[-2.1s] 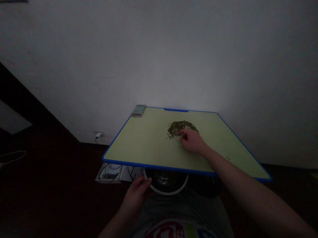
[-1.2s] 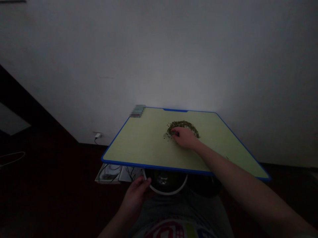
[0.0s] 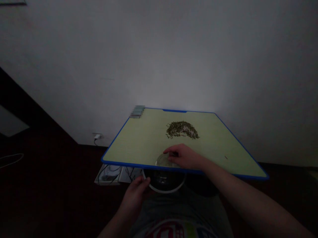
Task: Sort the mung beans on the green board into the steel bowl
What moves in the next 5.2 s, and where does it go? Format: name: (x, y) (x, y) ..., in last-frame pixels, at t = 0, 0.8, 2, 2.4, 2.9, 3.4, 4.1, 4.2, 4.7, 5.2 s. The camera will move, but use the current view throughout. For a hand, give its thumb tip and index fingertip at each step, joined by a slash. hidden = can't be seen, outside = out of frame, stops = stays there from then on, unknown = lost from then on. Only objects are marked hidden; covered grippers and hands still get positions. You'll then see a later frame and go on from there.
clear plastic protractor: (165, 161) (176, 142) (177, 141) (177, 141) (179, 138) (176, 141) (167, 141) (166, 145) (166, 159) (174, 154)
right hand: (170, 159)/(163, 155) (181, 143)/(177, 137) (182, 141)/(177, 135) (182, 142)/(177, 136) (182, 138)/(177, 133) (180, 139)/(174, 134) (172, 140)/(165, 136) (171, 144)/(163, 139) (171, 158)/(162, 154) (181, 155)/(174, 148)

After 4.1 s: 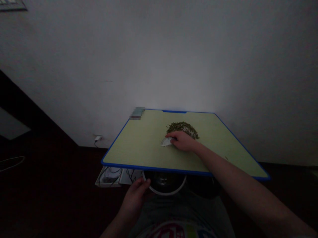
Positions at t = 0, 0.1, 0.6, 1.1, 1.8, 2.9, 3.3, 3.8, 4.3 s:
clear plastic protractor: (167, 142) (166, 146) (167, 161) (174, 155) (178, 142) (180, 141) (180, 142) (179, 141) (179, 136)
right hand: (172, 141)/(165, 137) (171, 145)/(163, 140) (172, 159)/(162, 155) (182, 156)/(174, 149) (181, 142)/(178, 136) (184, 140)/(180, 135) (183, 141)/(179, 135) (183, 140)/(179, 134) (184, 135)/(179, 131)

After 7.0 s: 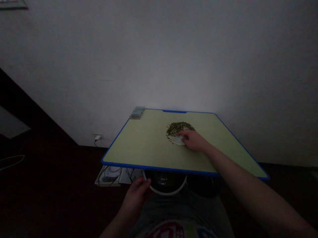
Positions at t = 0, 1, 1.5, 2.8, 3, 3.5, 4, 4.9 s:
clear plastic protractor: (178, 140) (177, 140) (179, 140) (173, 147) (169, 152) (168, 161) (170, 159) (176, 143)
right hand: (183, 139)/(177, 135) (182, 139)/(176, 134) (184, 139)/(179, 134) (178, 145)/(171, 141) (174, 149)/(166, 145) (173, 160)/(164, 156) (176, 158)/(167, 153) (179, 142)/(176, 136)

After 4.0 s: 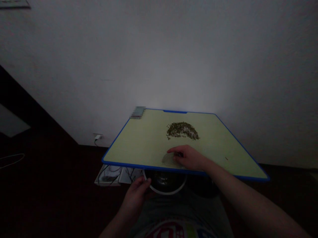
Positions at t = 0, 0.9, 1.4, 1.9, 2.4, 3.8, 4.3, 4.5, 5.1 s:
clear plastic protractor: (170, 159) (176, 143) (177, 142) (180, 142) (176, 142) (181, 142) (180, 142) stops
right hand: (176, 158)/(168, 153) (180, 142)/(176, 136) (181, 141)/(177, 136) (184, 141)/(180, 136) (179, 141)/(176, 136) (184, 141)/(182, 135) (183, 140)/(180, 135) (183, 139)/(180, 133) (183, 138)/(178, 134)

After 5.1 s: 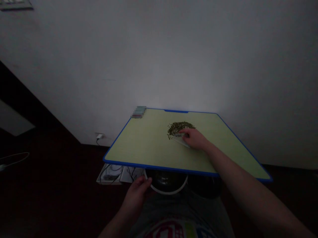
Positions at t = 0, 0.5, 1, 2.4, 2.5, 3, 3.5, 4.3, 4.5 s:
clear plastic protractor: (180, 139) (181, 139) (179, 139) (178, 139) (179, 140) (175, 139) (164, 146) (162, 158) (163, 160)
right hand: (184, 138)/(179, 133) (185, 137)/(179, 133) (183, 138)/(179, 133) (181, 137)/(176, 133) (181, 137)/(176, 133) (178, 137)/(173, 132) (169, 144)/(162, 141) (167, 155)/(158, 153) (168, 156)/(158, 154)

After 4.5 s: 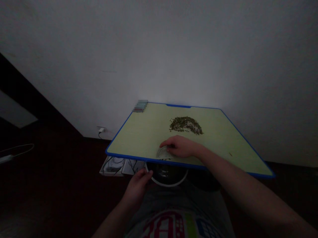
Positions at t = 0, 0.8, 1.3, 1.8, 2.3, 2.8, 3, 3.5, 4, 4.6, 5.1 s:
clear plastic protractor: (164, 153) (168, 160) (171, 159) (173, 154) (179, 143) (181, 143) (181, 143) (180, 144) (177, 146) (184, 146) (186, 149)
steel bowl: (167, 171) (168, 171) (168, 173) (170, 176) (170, 180) (170, 180) (171, 181) (170, 181) (169, 182) (168, 180) (168, 182)
left hand: (153, 171)/(153, 173) (154, 171)/(153, 173) (153, 173)/(154, 173) (155, 176)/(156, 174) (154, 181)/(155, 183) (154, 182)/(155, 182) (153, 183)/(154, 184) (154, 184)/(155, 183) (154, 184)/(155, 183) (152, 183)/(154, 180) (153, 184)/(155, 183)
right hand: (169, 150)/(160, 147) (173, 159)/(163, 154) (176, 158)/(167, 152) (178, 153)/(172, 147) (184, 144)/(180, 138) (185, 144)/(182, 140) (186, 144)/(184, 142) (184, 145)/(182, 141) (181, 146)/(178, 139) (187, 146)/(187, 142) (168, 184)/(169, 184)

